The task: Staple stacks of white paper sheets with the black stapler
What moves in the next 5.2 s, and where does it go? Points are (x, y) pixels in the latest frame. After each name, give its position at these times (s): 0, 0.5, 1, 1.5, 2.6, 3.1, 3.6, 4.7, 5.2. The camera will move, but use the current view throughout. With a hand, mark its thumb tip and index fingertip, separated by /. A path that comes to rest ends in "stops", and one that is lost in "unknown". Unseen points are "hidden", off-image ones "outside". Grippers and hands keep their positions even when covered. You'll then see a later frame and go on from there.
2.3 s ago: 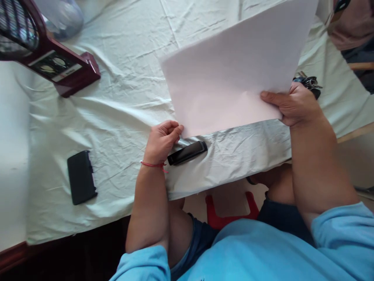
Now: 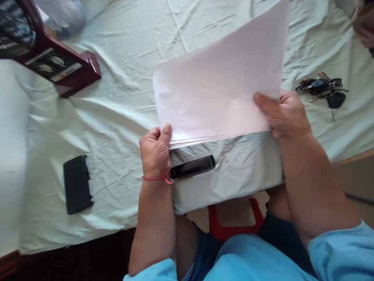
stack of white paper sheets: (222, 90) (229, 79) (228, 71) (222, 78) (216, 64) (230, 101) (206, 109) (228, 95) (218, 78)
left hand: (175, 121)/(168, 133) (172, 120)/(165, 136) (179, 121)/(163, 139) (163, 119)/(161, 133) (153, 119)/(156, 130) (163, 127)/(156, 126) (133, 120)/(149, 125) (175, 128)/(170, 130) (158, 119)/(165, 122)
right hand: (248, 96)/(253, 94) (256, 89)/(264, 89) (258, 86)/(262, 89) (254, 92)/(260, 89) (258, 96)/(258, 89) (244, 115)/(254, 97) (243, 111)/(259, 85) (244, 113)/(257, 96) (252, 100)/(259, 89)

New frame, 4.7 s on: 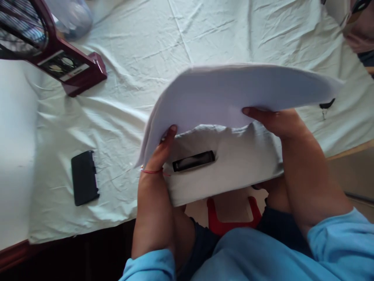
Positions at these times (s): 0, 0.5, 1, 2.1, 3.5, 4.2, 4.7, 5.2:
stack of white paper sheets: (225, 95) (215, 80) (213, 91) (246, 95) (245, 99) (244, 101) (241, 99) (232, 80)
black stapler: (193, 162) (193, 162) (193, 162) (193, 162) (193, 162) (183, 153) (185, 156) (191, 165)
left hand: (176, 126)/(171, 128) (160, 117)/(166, 120) (177, 127)/(168, 116) (184, 138)/(180, 131) (180, 144)/(180, 130) (191, 134)/(183, 116) (196, 138)/(188, 121) (171, 125)/(168, 127)
right hand: (240, 112)/(252, 97) (247, 100)/(254, 91) (243, 113)/(252, 99) (263, 109)/(269, 102) (263, 112)/(267, 106) (262, 113)/(267, 107) (261, 107)/(268, 102) (259, 99)/(268, 86)

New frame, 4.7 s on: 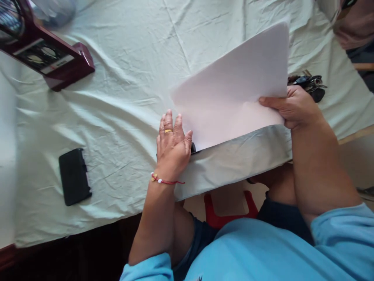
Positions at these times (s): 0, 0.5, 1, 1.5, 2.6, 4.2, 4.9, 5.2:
stack of white paper sheets: (237, 94) (227, 74) (226, 76) (227, 71) (224, 63) (199, 92) (201, 92) (196, 80)
black stapler: (181, 151) (188, 160) stops
left hand: (192, 133)/(184, 116) (166, 119)/(163, 122) (180, 121)/(170, 135) (169, 115)/(166, 138) (157, 111)/(164, 127) (143, 119)/(139, 120) (172, 129)/(159, 123) (166, 117)/(163, 116)
right hand: (256, 102)/(262, 97) (254, 93)/(262, 81) (254, 89)/(260, 83) (255, 87)/(261, 81) (255, 87)/(261, 81) (235, 107)/(243, 92) (238, 111)/(245, 102) (233, 106)/(238, 106)

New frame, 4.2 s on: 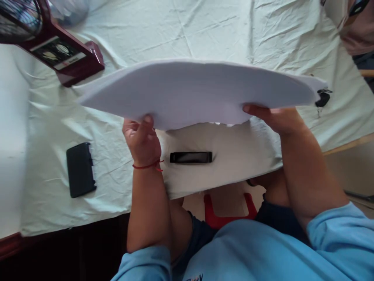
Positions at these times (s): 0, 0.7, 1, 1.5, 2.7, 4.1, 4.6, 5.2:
stack of white paper sheets: (205, 92) (206, 93) (202, 80) (205, 78) (219, 76) (234, 89) (235, 91) (235, 87)
black stapler: (191, 158) (191, 158) (191, 158) (191, 158) (191, 158) (172, 141) (170, 139) (174, 140)
left hand: (150, 116)/(145, 118) (177, 128)/(164, 121) (171, 116)/(168, 114) (166, 114)/(171, 114) (172, 111)/(171, 124) (174, 145)/(176, 134) (175, 134)/(178, 132) (178, 135)/(178, 134)
right hand: (239, 108)/(248, 94) (241, 112)/(249, 103) (238, 107)/(243, 107) (244, 106)/(249, 96) (248, 100)/(259, 94) (251, 108)/(257, 96) (252, 109)/(256, 100) (253, 102)/(256, 93)

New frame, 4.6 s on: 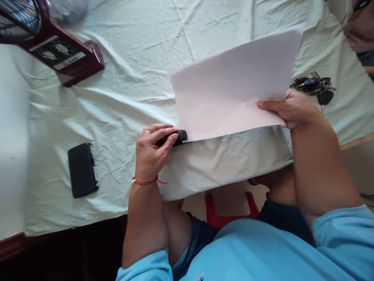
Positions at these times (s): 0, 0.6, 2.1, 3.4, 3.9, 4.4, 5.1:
stack of white paper sheets: (237, 90) (236, 85) (231, 59) (219, 76) (215, 55) (215, 99) (204, 93)
black stapler: (171, 139) (175, 139) (186, 146) stops
left hand: (177, 133)/(179, 131) (179, 135)/(179, 133) (183, 123)/(170, 136) (154, 110)/(156, 129) (146, 110)/(144, 120) (156, 113)/(147, 115) (163, 111)/(156, 113)
right hand: (254, 107)/(258, 98) (255, 100)/(258, 91) (260, 84)/(269, 80) (250, 92)/(256, 85) (249, 93)/(257, 81) (241, 105)/(253, 91) (236, 108)/(242, 98)

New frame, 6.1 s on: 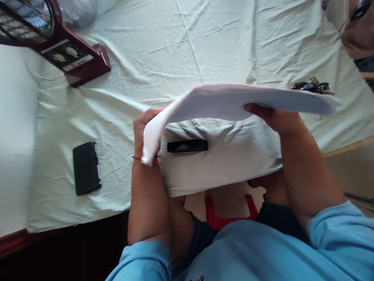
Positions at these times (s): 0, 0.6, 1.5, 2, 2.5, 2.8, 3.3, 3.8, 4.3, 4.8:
stack of white paper sheets: (225, 101) (218, 71) (242, 93) (254, 89) (254, 95) (252, 98) (251, 98) (245, 100) (247, 74) (234, 81)
right hand: (241, 107)/(246, 107) (249, 96)/(253, 89) (260, 108)/(265, 101) (272, 108)/(279, 100) (270, 112)/(274, 104) (269, 113)/(275, 106) (268, 113)/(273, 107) (263, 110)/(267, 105) (261, 98)/(270, 91) (252, 95)/(260, 92)

